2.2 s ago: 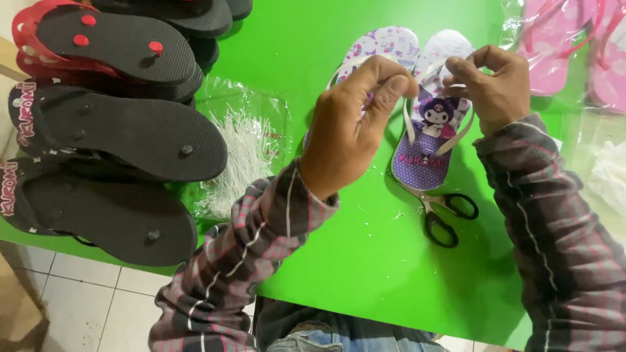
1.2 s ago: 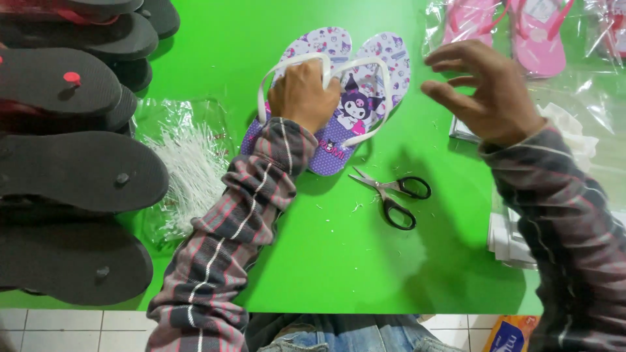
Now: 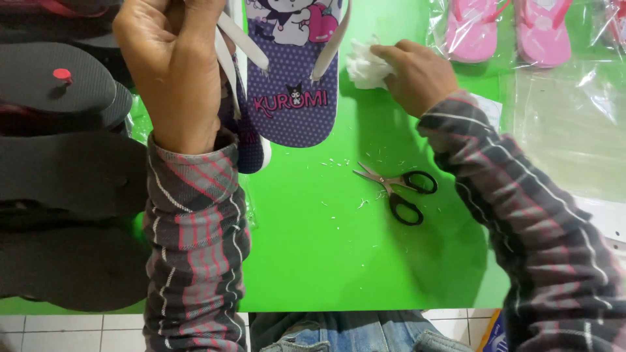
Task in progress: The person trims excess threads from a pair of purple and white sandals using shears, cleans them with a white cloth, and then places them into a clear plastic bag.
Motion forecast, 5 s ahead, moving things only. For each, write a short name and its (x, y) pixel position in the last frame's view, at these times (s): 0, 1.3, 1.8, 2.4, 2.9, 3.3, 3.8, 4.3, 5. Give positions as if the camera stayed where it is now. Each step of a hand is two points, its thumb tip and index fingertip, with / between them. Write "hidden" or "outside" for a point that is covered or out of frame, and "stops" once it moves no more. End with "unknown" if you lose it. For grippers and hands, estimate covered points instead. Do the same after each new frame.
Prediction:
purple and white Kuromi sandal: (245, 88) (253, 95) (248, 93) (266, 96) (270, 98) (278, 87) (279, 72) (274, 82) (278, 95)
purple and white Kuromi sandal: (293, 44) (300, 61) (294, 59) (323, 64) (327, 66) (340, 46) (344, 64) (337, 72) (336, 74)
black-handled scissors: (393, 187) (393, 187) (393, 187) (393, 187) (393, 187) (393, 187) (393, 187) (393, 187) (426, 209)
crumpled white cloth: (368, 65) (421, 170) (315, 170) (431, 301) (433, 251) (417, 278) (399, 309) (469, 275) (438, 100)
left hand: outside/(216, 9) outside/(198, 39) outside/(219, 37) outside/(253, 28) outside/(244, 41) outside/(276, 36) (323, 45)/(312, 59) (317, 63)/(287, 65) (409, 179)/(409, 179)
right hand: (382, 75)/(375, 48) (450, 174)/(430, 163) (340, 165)/(320, 162) (437, 299)/(432, 297) (466, 255)/(440, 243) (322, 130)/(303, 125) (411, 314)/(399, 308) (504, 288)/(480, 276) (444, 116)/(443, 99)

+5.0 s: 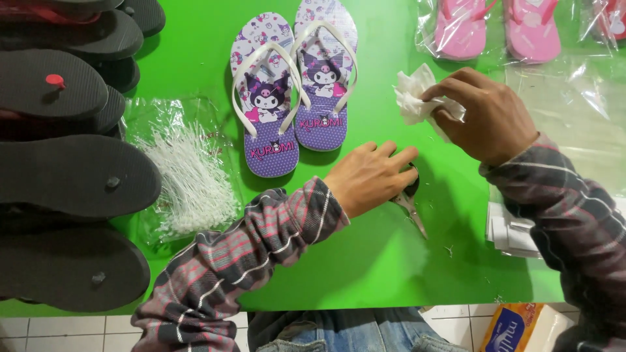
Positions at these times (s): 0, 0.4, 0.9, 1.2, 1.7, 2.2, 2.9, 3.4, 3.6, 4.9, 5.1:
purple and white Kuromi sandal: (323, 73) (323, 73) (323, 73) (323, 73) (323, 73) (323, 73) (323, 73) (323, 73) (323, 73) (323, 71) (339, 82)
black-handled scissors: (409, 203) (374, 149) (350, 165) (359, 162) (350, 151) (351, 152) (347, 141) (351, 151) (367, 169) (356, 216) (356, 216)
crumpled white cloth: (423, 96) (381, 82) (412, 252) (485, 321) (416, 80) (431, 171) (390, 151) (420, 293) (468, 338) (417, 164) (417, 164)
left hand: (398, 176)/(399, 175) (344, 154)/(347, 134) (336, 183)/(327, 161) (340, 178)/(332, 154) (331, 172)/(322, 148) (330, 174)/(326, 149) (324, 164)/(318, 140) (333, 169)/(327, 146) (348, 180)/(349, 158) (300, 180)/(260, 107) (298, 168)/(270, 113)
right hand: (432, 112)/(430, 95) (394, 87)/(387, 77) (440, 253)/(418, 248) (513, 322)/(497, 324) (423, 87)/(423, 81) (444, 188)/(440, 188) (416, 157)/(400, 150) (445, 287)/(422, 288) (489, 340)/(477, 335) (352, 72)/(351, 46) (373, 79)/(369, 59)

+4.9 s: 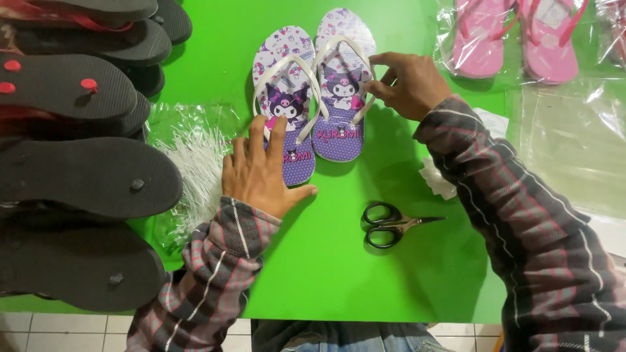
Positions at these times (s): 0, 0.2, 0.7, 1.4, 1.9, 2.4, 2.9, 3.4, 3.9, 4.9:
purple and white Kuromi sandal: (286, 104) (286, 102) (300, 99) (303, 101) (292, 81) stops
purple and white Kuromi sandal: (342, 85) (357, 97) (375, 102) (366, 97) (370, 84) stops
left hand: (315, 191)/(280, 118) (313, 179)/(289, 124) (319, 179)/(304, 150) (350, 190)/(326, 158) (361, 200)/(344, 160) (358, 203)/(343, 186) (355, 196)/(354, 170) (360, 194)/(354, 165) (362, 189)/(351, 173) (377, 148)/(374, 116)
right hand: (371, 88)/(370, 62) (391, 95)/(387, 75) (404, 93)/(405, 75) (388, 86)/(395, 46) (195, 116)/(186, 86) (221, 136)/(209, 139) (232, 131)/(227, 133) (227, 122)/(224, 125) (221, 130)/(217, 127) (260, 91)/(247, 97)

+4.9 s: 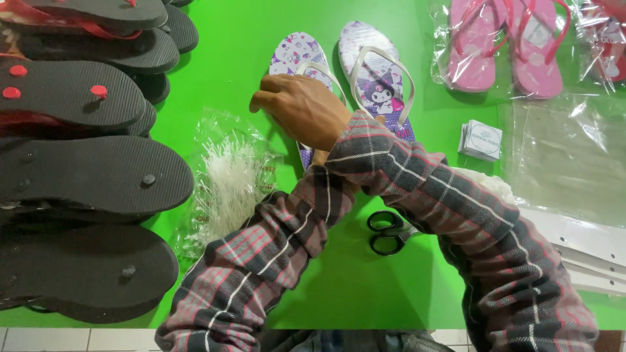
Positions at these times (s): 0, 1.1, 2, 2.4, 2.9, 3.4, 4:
purple and white Kuromi sandal: (308, 83) (320, 103) (351, 107) stops
black-handled scissors: (397, 233) (397, 233) (397, 233) (377, 240) (368, 225) (374, 230) (431, 188)
thin white plastic tag fastener: hidden (444, 87) (444, 161) (430, 139) (433, 140) (431, 142) (416, 147)
left hand: (382, 161)/(379, 129) (359, 121)/(342, 114) (449, 165)/(451, 157) (431, 143)/(428, 140) (427, 141)/(431, 135) (424, 141)/(425, 140) (406, 134)/(413, 142)
right hand: (270, 104)/(256, 110) (448, 101)/(448, 88) (456, 164)/(461, 140) (397, 252)/(393, 229) (390, 245)/(391, 240) (405, 240)/(389, 217) (450, 210)/(455, 171)

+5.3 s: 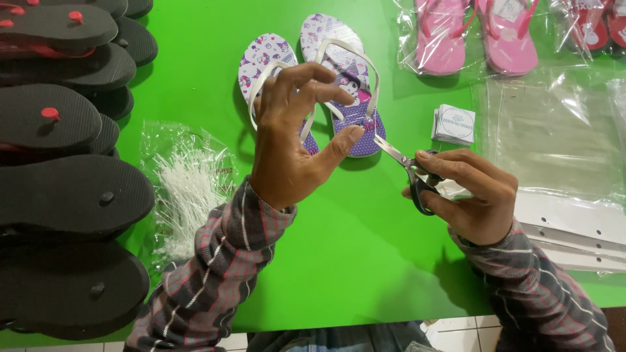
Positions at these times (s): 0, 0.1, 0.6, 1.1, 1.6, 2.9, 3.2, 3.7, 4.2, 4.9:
black-handled scissors: (411, 171) (412, 170) (409, 171) (406, 174) (412, 175) (433, 189) (423, 189) (449, 172) (451, 175) (443, 187)
thin white plastic tag fastener: (376, 132) (376, 132) (375, 140) (371, 141) (377, 141) (401, 149) (398, 155) (410, 180) (410, 179) (402, 179)
left hand: (358, 122)/(344, 102) (365, 133)/(359, 132) (369, 146)/(372, 143) (369, 147)/(372, 144) (373, 148)/(376, 146) (399, 177)/(395, 176) (399, 177)/(400, 178) (415, 181)/(403, 178) (409, 175)/(400, 181) (409, 183)/(404, 180)
right hand: (413, 186)/(422, 158) (414, 185)/(423, 158) (407, 187)/(421, 160) (409, 192)/(417, 164) (409, 192)/(420, 166) (404, 196)/(433, 165) (400, 188)/(419, 170) (417, 183)/(443, 158) (416, 186)/(447, 159) (410, 191)/(442, 171)

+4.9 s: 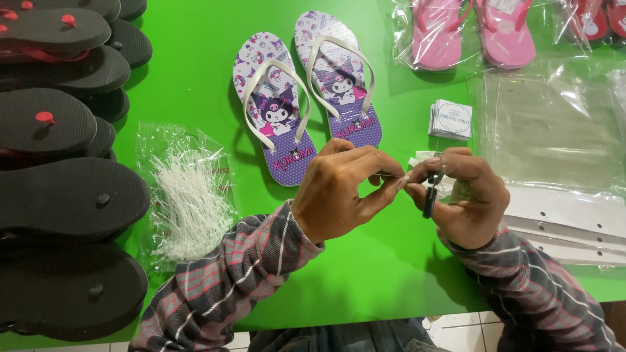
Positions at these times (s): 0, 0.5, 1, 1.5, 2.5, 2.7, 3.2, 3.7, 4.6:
black-handled scissors: (432, 184) (405, 177) (396, 179) (393, 182) (367, 213) (360, 212) (348, 221) stops
thin white plastic tag fastener: (396, 176) (358, 154) (354, 162) (350, 165) (279, 74) (269, 72) (332, 112) (348, 131) hidden
left hand: (403, 179)/(397, 177) (359, 152)/(357, 156) (352, 154)/(347, 161) (348, 158)/(343, 163) (281, 87)/(286, 86) (272, 86)/(278, 84) (334, 120)/(336, 115) (343, 131)/(350, 129) (297, 103)/(290, 77)
right hand: (404, 188)/(435, 167) (398, 194)/(412, 159) (399, 193)/(406, 162) (398, 194)/(402, 166) (387, 228)/(376, 201) (381, 233)/(368, 200) (344, 213)/(336, 179) (345, 185)/(342, 180) (367, 75)/(372, 85)

